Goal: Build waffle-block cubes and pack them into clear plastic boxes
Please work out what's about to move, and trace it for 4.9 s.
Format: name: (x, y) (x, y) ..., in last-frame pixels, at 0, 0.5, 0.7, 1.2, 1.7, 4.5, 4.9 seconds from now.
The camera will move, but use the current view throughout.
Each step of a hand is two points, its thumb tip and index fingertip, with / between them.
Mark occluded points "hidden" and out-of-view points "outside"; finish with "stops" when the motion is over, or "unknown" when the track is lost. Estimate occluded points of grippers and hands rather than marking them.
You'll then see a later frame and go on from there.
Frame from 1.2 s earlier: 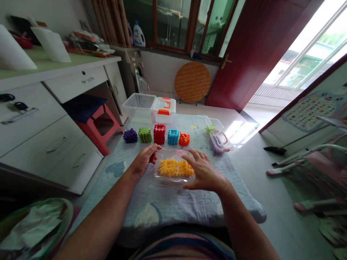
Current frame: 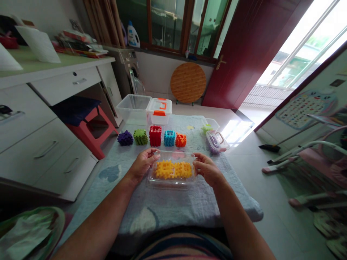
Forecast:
clear plastic box of yellow blocks: (172, 169) (172, 169) (173, 169) (173, 172) (176, 174) (192, 122) (191, 121)
right hand: (192, 163)/(193, 157) (192, 158)/(194, 159) (190, 156)/(193, 158) (186, 162)/(190, 160) (193, 168)/(197, 167) (193, 124)/(196, 127) (196, 124)/(198, 127)

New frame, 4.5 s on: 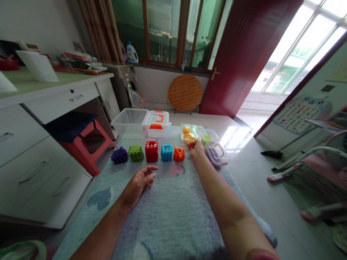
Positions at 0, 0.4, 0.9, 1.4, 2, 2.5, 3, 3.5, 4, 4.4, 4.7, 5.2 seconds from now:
clear storage box with orange latches: (156, 128) (156, 128) (156, 128) (156, 128) (156, 128) (166, 117) (174, 192) (175, 189) (175, 191) (168, 197) stops
clear lid with orange handle: (157, 118) (157, 118) (157, 118) (157, 118) (156, 118) (166, 108) (174, 185) (174, 182) (175, 184) (168, 190) stops
left hand: (156, 174)/(157, 169) (156, 174)/(157, 169) (157, 175)/(158, 170) (152, 172)/(155, 167) (144, 163)/(147, 159) (144, 163)/(147, 159) (138, 167)/(145, 163) (152, 176)/(152, 162) (143, 179)/(151, 162) (134, 186)/(145, 170) (139, 182)/(147, 171) (138, 179)/(145, 173)
right hand: (191, 137)/(194, 139) (194, 136)/(196, 139) (191, 140)/(194, 140) (170, 129)/(172, 127) (165, 123)/(167, 124) (181, 121)/(183, 121) (196, 165)/(196, 163) (187, 169)/(185, 162) (196, 168)/(195, 171) (195, 168)/(193, 168) (174, 177)/(171, 177) (175, 178)/(170, 176)

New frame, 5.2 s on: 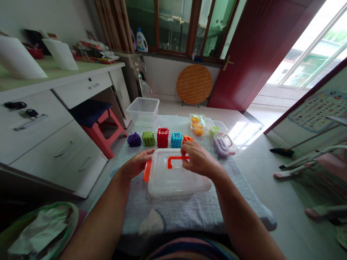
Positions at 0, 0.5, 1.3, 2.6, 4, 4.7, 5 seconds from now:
clear storage box with orange latches: (178, 176) (178, 176) (166, 171) (170, 172) (170, 172) (175, 173) (176, 173)
clear lid with orange handle: (178, 170) (194, 158) (226, 177) (223, 178) stops
stack of orange waffle blocks: (188, 139) (188, 139) (188, 139) (187, 141) (180, 160) (165, 174) (166, 173)
left hand: (153, 158)/(159, 154) (153, 158)/(161, 152) (145, 154)/(154, 149) (148, 156)/(156, 153) (148, 157)/(156, 153) (152, 158)/(160, 153) (153, 158)/(161, 154)
right hand: (186, 160)/(182, 158) (200, 152)/(197, 153) (229, 173)/(225, 175) (186, 148)/(186, 131) (183, 172)/(173, 150) (169, 185)/(161, 170) (168, 184)/(163, 170)

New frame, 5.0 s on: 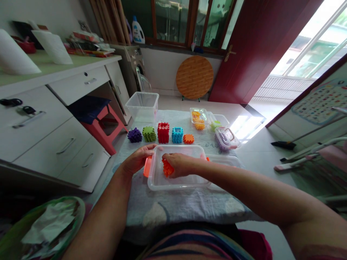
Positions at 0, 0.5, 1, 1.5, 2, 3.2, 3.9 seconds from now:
flat orange waffle block: (188, 139) (188, 139) (188, 139) (188, 139) (187, 139) (176, 169) (178, 166)
left hand: (155, 153)/(162, 149) (153, 150)/(159, 148) (148, 144)/(148, 144) (146, 145)/(146, 145) (146, 146)/(147, 146) stops
right hand: (170, 178)/(165, 165) (179, 175)/(173, 163) (176, 177)/(168, 167) (194, 143)/(188, 139) (188, 145)/(187, 135) (182, 171)/(178, 166) (186, 175)/(184, 179)

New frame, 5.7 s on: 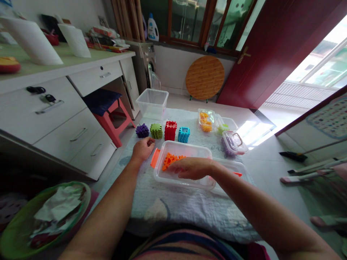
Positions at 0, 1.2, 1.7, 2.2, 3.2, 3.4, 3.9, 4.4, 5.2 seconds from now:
blue waffle block with white window: (184, 131) (184, 131) (188, 125) (180, 172) (179, 175) (179, 175) stops

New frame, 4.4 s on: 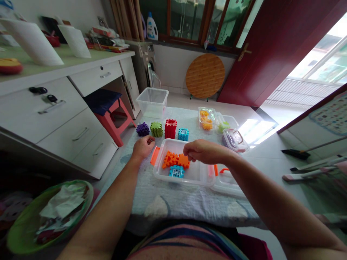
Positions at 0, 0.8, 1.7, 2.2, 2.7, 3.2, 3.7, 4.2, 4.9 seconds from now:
blue waffle block with white window: (183, 133) (182, 132) (184, 128) (193, 167) (190, 173) (192, 175) stops
right hand: (192, 155)/(186, 159) (184, 140)/(184, 131) (185, 136)/(186, 128) (198, 177)/(193, 165) (196, 181)/(192, 170) (196, 170)/(192, 170) (195, 172)/(190, 175) (196, 177)/(193, 175) (196, 130)/(193, 130)

